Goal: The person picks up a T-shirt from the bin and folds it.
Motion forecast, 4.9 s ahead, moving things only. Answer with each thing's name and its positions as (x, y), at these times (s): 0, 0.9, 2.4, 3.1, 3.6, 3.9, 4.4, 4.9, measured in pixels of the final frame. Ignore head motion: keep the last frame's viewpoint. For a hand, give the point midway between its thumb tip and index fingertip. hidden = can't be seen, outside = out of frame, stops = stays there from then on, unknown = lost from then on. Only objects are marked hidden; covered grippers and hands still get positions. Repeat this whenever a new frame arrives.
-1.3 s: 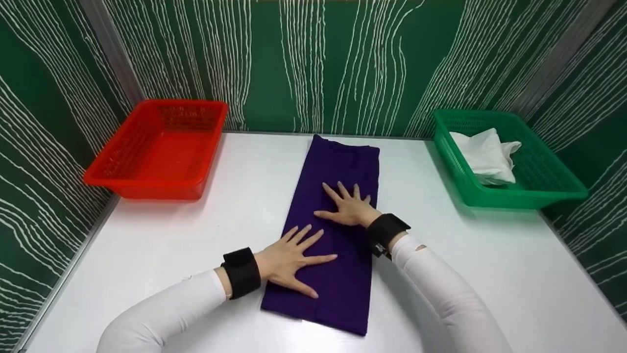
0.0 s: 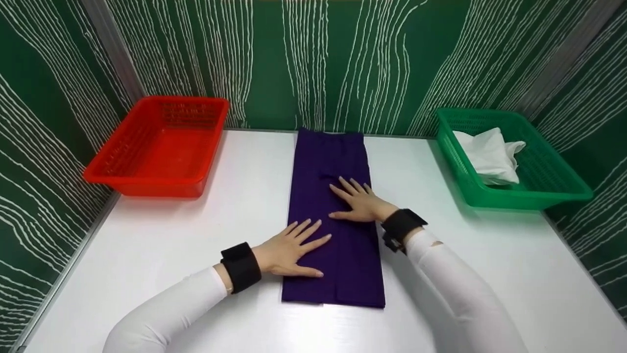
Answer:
purple T-shirt: (333, 218) (333, 217) (334, 218) (334, 221) (334, 233) (334, 213) (332, 203) (332, 203)

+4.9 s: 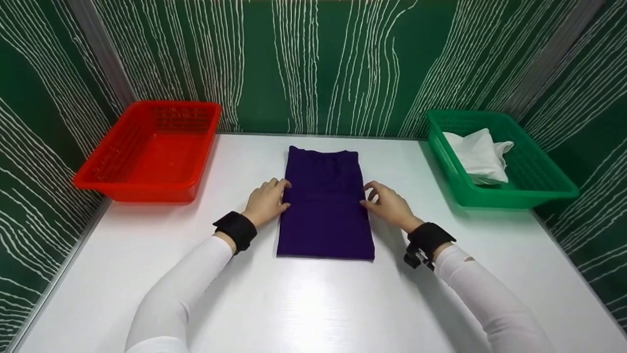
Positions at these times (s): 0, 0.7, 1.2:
left hand: (303, 195) (319, 237) (317, 243)
right hand: (374, 196) (360, 238) (360, 245)

